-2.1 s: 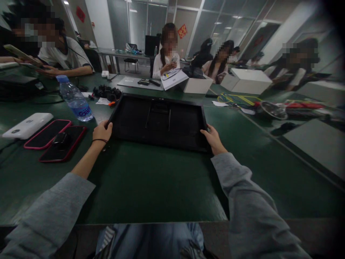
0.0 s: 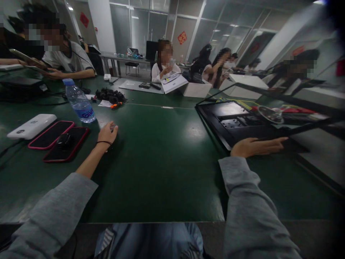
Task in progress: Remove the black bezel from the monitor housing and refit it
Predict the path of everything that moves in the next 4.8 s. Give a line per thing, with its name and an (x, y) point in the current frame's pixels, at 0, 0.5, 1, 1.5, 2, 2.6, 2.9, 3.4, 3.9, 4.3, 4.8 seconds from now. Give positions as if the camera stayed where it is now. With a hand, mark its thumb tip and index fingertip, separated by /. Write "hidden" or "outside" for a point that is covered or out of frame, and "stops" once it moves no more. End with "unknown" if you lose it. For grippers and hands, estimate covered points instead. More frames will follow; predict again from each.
black rectangular monitor bezel: (264, 110) (215, 100) (177, 100) (177, 100) (174, 102) (174, 102) (171, 101) (161, 124) stops
left hand: (117, 127)/(114, 122) (116, 126)/(113, 122) (118, 124)/(106, 115) (122, 126)/(114, 118) (121, 125)/(104, 113) (121, 125)/(119, 122) (121, 129)/(119, 122) (121, 128)/(119, 133) (123, 131)/(119, 131) (126, 132)/(121, 124) (134, 140)/(128, 137)
right hand: (248, 136)/(278, 127) (222, 127)/(239, 114) (222, 127)/(236, 116) (226, 127)/(238, 117) (232, 126)/(236, 118) (216, 128)/(221, 123) (208, 134)/(211, 128) (205, 138)/(205, 133) unknown

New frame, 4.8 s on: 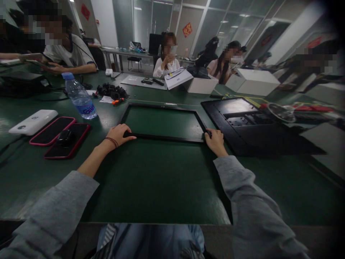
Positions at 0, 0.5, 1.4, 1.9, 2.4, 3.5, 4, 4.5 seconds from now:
black rectangular monitor bezel: (163, 123) (164, 120) (163, 121) (165, 120) (169, 110) (172, 115) (173, 87) (175, 86)
black monitor rear housing: (249, 125) (249, 125) (249, 125) (249, 125) (249, 125) (249, 125) (249, 125) (215, 122)
left hand: (135, 137)/(130, 134) (133, 134)/(128, 132) (131, 129)/(130, 130) (126, 128)/(129, 125) (135, 135)/(134, 129) (135, 131)/(133, 129) (130, 122)/(127, 121) (128, 121)/(125, 119)
right hand: (206, 134)/(206, 131) (214, 130)/(211, 127) (207, 134)/(210, 132) (209, 135)/(208, 131) (216, 130)/(218, 123) (270, 148)/(298, 150) (241, 145)/(269, 150) unknown

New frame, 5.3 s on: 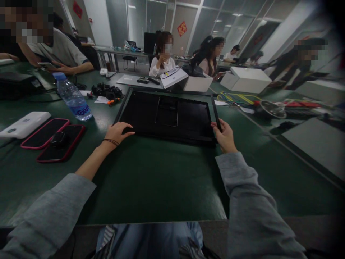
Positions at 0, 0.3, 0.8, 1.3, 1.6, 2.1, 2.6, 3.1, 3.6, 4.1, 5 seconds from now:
black rectangular monitor bezel: (168, 114) (168, 113) (166, 117) (166, 117) (163, 118) (162, 117) (161, 118) stops
black monitor rear housing: (167, 118) (167, 118) (166, 119) (165, 117) (163, 119) (162, 118) (161, 119) stops
left hand: (134, 131)/(131, 128) (134, 133)/(131, 130) (137, 137)/(133, 134) (137, 136)/(132, 135) (131, 129)/(127, 133) (118, 125)/(115, 121) (114, 124)/(112, 121) (113, 125)/(110, 123) (114, 125)/(110, 124) (115, 124)/(111, 122) (129, 130)/(129, 122)
right hand: (210, 126)/(215, 119) (212, 126)/(216, 119) (212, 130)/(214, 121) (210, 129)/(212, 123) (207, 128)/(209, 123) (207, 128)/(209, 123) (208, 126)/(208, 123) (203, 128)/(204, 123) (202, 128)/(206, 122) (204, 129)/(205, 123) (200, 128)/(206, 120)

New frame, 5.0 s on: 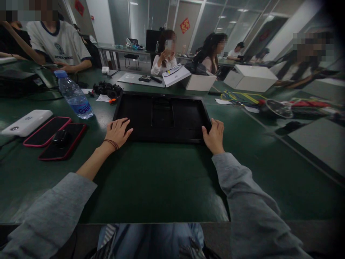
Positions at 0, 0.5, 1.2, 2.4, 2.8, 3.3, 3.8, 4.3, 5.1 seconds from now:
black rectangular monitor bezel: (162, 117) (161, 119) (184, 114) (255, 89) (190, 88) (173, 96) (164, 108) (163, 119) (163, 120)
black monitor rear housing: (162, 118) (161, 119) (184, 114) (249, 121) stops
left hand: (131, 129)/(131, 121) (122, 121)/(120, 117) (121, 123)/(120, 121) (123, 123)/(123, 122) (119, 120)/(108, 110) (115, 121)/(112, 113) (115, 125)/(115, 121) (117, 128)/(117, 124) (117, 128)/(118, 125)
right hand: (203, 128)/(210, 119) (201, 128)/(204, 120) (218, 126)/(221, 119) (247, 127)/(283, 116) (227, 121)/(248, 105) (221, 121)/(228, 114) (211, 126)/(211, 121) (208, 130)/(208, 128) (207, 133)/(207, 130)

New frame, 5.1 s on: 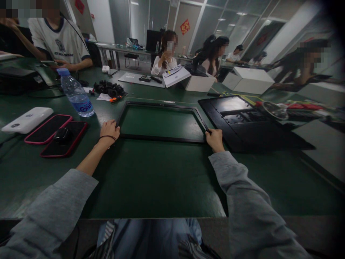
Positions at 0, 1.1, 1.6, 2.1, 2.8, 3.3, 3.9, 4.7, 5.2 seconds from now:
black rectangular monitor bezel: (163, 119) (163, 121) (163, 121) (163, 121) (163, 122) (163, 122) (164, 122) (166, 119) (170, 110)
left hand: (118, 127)/(118, 124) (119, 127)/(120, 124) (119, 127)/(119, 124) (119, 127)/(117, 124) (121, 126)/(117, 122) (126, 128)/(122, 121) (137, 136)/(134, 126) (135, 133)/(132, 130) (133, 127)/(130, 125)

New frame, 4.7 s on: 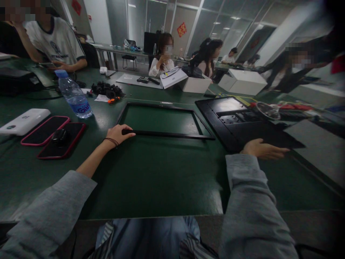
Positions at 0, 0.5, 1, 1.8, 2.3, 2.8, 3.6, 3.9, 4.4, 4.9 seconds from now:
black rectangular monitor bezel: (163, 120) (167, 111) (167, 95) (167, 112) (163, 118) stops
black monitor rear housing: (241, 123) (241, 122) (195, 114) (163, 120) stops
left hand: (134, 134)/(131, 131) (131, 128)/(128, 126) (128, 123)/(123, 120) (133, 131)/(130, 127) (131, 137)/(127, 133) (116, 124)/(113, 121) (118, 124)/(114, 124) (117, 125)/(114, 124) (119, 125)/(114, 124) (120, 123)/(116, 127)

